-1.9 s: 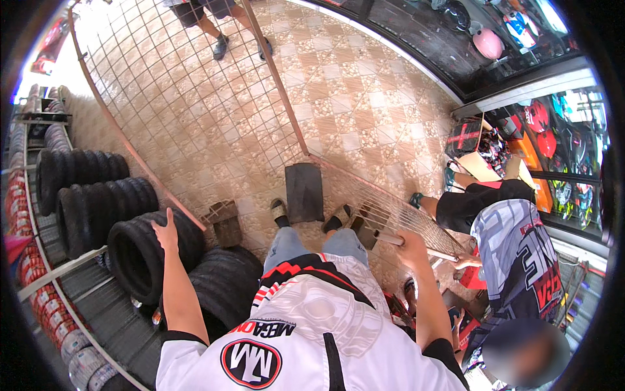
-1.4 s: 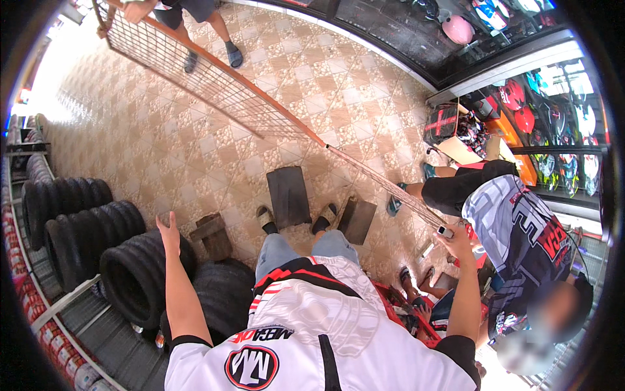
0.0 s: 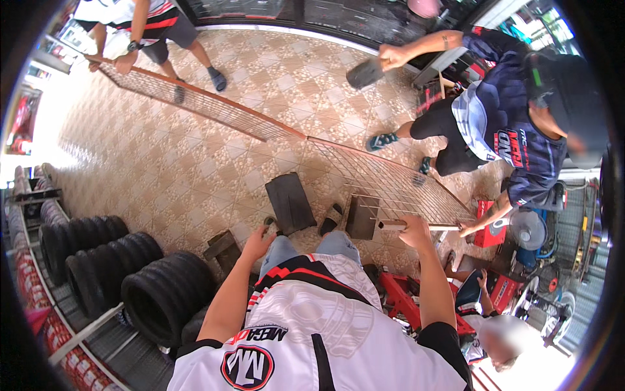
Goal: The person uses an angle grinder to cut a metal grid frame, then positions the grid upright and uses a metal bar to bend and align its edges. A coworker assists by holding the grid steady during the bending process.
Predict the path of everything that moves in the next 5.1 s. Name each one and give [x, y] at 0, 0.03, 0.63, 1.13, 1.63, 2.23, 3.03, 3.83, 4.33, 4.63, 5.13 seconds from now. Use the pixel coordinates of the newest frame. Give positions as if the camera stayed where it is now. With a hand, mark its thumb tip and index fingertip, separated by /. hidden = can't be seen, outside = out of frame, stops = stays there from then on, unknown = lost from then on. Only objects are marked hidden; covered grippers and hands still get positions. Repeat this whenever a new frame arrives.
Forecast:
rusty wire grid panel with square-tube frame: [389, 186] [387, 184] [391, 184] [392, 198] [389, 196] [391, 192] [400, 190] [405, 184] [423, 169] [415, 161] [417, 177]
left hand: [276, 234]/[269, 225] [271, 238]/[263, 230] [257, 247]/[249, 243] [257, 238]/[250, 235] [268, 227]/[260, 223] [263, 228]/[254, 226] [265, 220]/[256, 217] [335, 142]/[323, 137] [407, 108]/[403, 105] [433, 121]/[422, 107] [408, 109]/[390, 96]
right hand: [398, 229]/[399, 225] [398, 229]/[400, 225] [396, 229]/[394, 224] [417, 243]/[417, 235] [440, 248]/[444, 243] [446, 241]/[448, 234] [458, 235]/[468, 226] [496, 240]/[504, 229] [515, 243]/[519, 239] [497, 255]/[500, 251] [491, 257]/[495, 252]

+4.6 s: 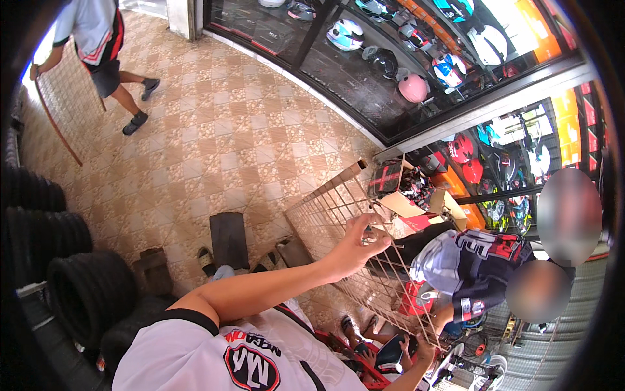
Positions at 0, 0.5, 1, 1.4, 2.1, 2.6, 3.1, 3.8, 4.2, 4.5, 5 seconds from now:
rusty wire grid panel with square-tube frame: [359, 252] [355, 254] [355, 256] [354, 254] [345, 260] [342, 254] [336, 215] [339, 203] [355, 179] [363, 203] [325, 214]
left hand: [388, 239]/[382, 220] [370, 222]/[358, 202] [373, 180]/[373, 162] [376, 188]/[372, 170] [384, 205]/[383, 186] [379, 180]/[361, 154] [409, 224]/[373, 204] [396, 122]/[368, 124] [416, 125]/[388, 121] [438, 178]/[423, 167] [398, 215]/[387, 207]
right hand: [416, 335]/[421, 331] [411, 333]/[415, 329] [409, 334]/[415, 328] [405, 320]/[410, 316] [399, 293]/[404, 285] [402, 293]/[405, 284] [406, 300]/[407, 289] [359, 268]/[361, 266] [302, 260]/[314, 243] [291, 255]/[304, 240] [289, 291]/[299, 269]

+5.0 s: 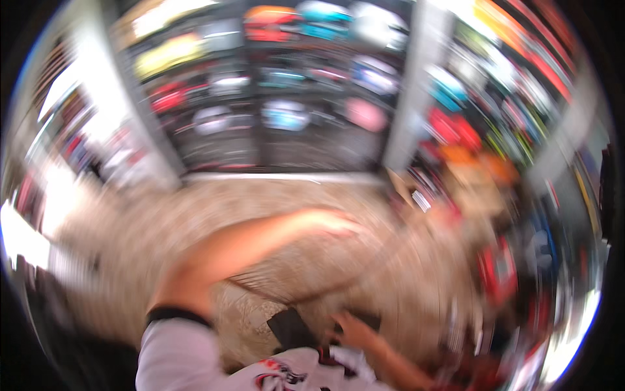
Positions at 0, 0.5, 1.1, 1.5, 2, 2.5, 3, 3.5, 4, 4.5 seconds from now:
rusty wire grid panel with square-tube frame: [308, 264] [336, 296] [351, 299] [361, 300] [339, 297] [332, 300] [325, 298] [325, 296] [328, 289] [342, 287]
left hand: [359, 232]/[358, 230] [335, 231]/[330, 231] [325, 238]/[318, 229] [338, 240]/[329, 231] [352, 261]/[340, 249] [353, 267]/[349, 254] [356, 260]/[351, 255] [353, 259]/[350, 252] [348, 254]/[344, 247] [314, 226]/[311, 216]
right hand: [324, 333]/[326, 314] [331, 377]/[343, 369] outside outside [493, 377]/[494, 376] [443, 326]/[442, 320] [429, 343]/[429, 338] [429, 342]/[430, 336] [430, 340]/[432, 333] [434, 382]/[435, 381]

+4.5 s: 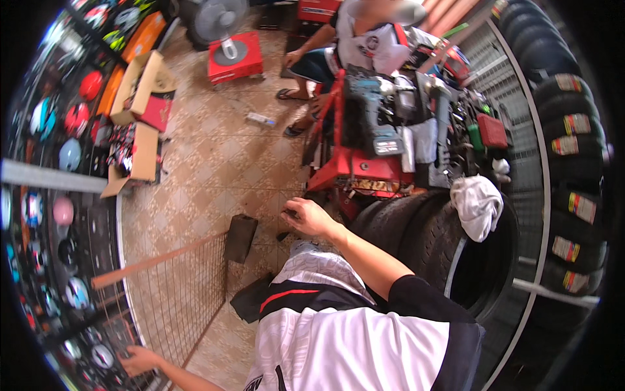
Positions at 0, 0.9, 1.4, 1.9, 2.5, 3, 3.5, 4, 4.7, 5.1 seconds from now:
rusty wire grid panel with square-tube frame: [171, 308] [183, 289] [173, 294] [166, 303] [173, 310] [179, 326] [165, 336] stops
flat steel bar: hidden hidden hidden hidden hidden hidden [293, 214] [136, 274] [135, 263] [106, 240]
left hand: [122, 349]/[116, 353] [126, 322]/[118, 331] [120, 334]/[115, 343] [117, 347]/[114, 354] [125, 361]/[122, 367] [136, 386]/outside [153, 363]/[161, 370] [157, 364]/[161, 367] [157, 359]/[155, 362] [157, 358]/[154, 361]
right hand: [284, 217]/[285, 212] [328, 207]/[330, 201] [332, 213]/[333, 210] [347, 234]/[351, 234] [349, 196]/[353, 197] [365, 181]/[364, 182] [301, 220]/[306, 223] [153, 281]/[143, 252] [154, 275]/[138, 248] [143, 265]/[123, 239]

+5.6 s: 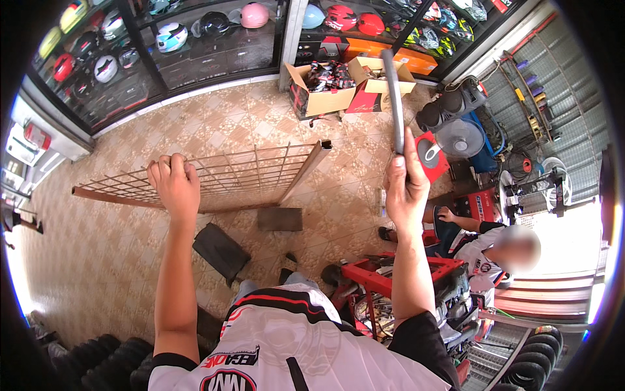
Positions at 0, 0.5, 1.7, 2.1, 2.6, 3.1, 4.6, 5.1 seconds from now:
rusty wire grid panel with square-tube frame: [223, 181] [226, 175] [220, 185] [220, 186] [219, 187] [222, 184] [203, 183] [222, 174]
flat steel bar: [396, 117] [340, 123] [348, 132] [337, 136] [339, 134] [343, 131] [356, 162] [363, 153]
left hand: [184, 164]/[182, 161] [179, 155]/[178, 155] [176, 161]/[175, 165] [177, 161]/[177, 164] [178, 162]/[178, 165] [178, 161]/[178, 163] [202, 145]/[198, 132] [186, 155]/[182, 154]
right hand: [384, 163]/[391, 136] [364, 152]/[361, 126] [370, 155]/[367, 139] [365, 149]/[370, 138] [359, 148]/[367, 135] [365, 147]/[376, 136] [358, 177]/[350, 186] [363, 172]/[347, 180]

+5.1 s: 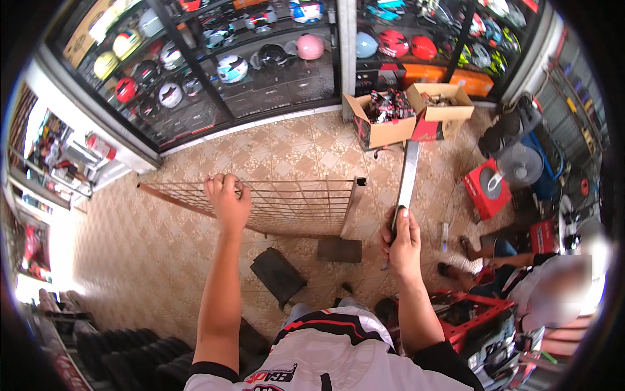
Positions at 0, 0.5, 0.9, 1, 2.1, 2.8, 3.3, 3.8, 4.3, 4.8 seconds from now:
rusty wire grid panel with square-tube frame: [273, 205] [273, 196] [269, 198] [273, 200] [241, 212] [235, 210] [214, 215] [176, 247] [154, 269] [144, 287]
flat steel bar: [405, 191] [401, 179] [394, 163] [397, 156] [395, 188] [363, 206] [381, 201] [351, 202] [298, 210] [259, 177]
left hand: [241, 185]/[237, 185] [233, 180]/[230, 183] [233, 181]/[230, 186] [234, 182]/[231, 186] [255, 181]/[248, 174] [263, 163]/[256, 155] [225, 160]/[221, 159] [159, 217]/[154, 216] [141, 238]/[138, 239] [133, 269]/[123, 271]
right hand: [404, 211]/[389, 218] [387, 202]/[381, 213] [397, 191]/[399, 203] [400, 191]/[404, 197] [394, 210]/[396, 216] [365, 229]/[362, 230] [375, 242]/[376, 224] [349, 229]/[350, 222] [299, 236]/[301, 225] [263, 198]/[268, 188]

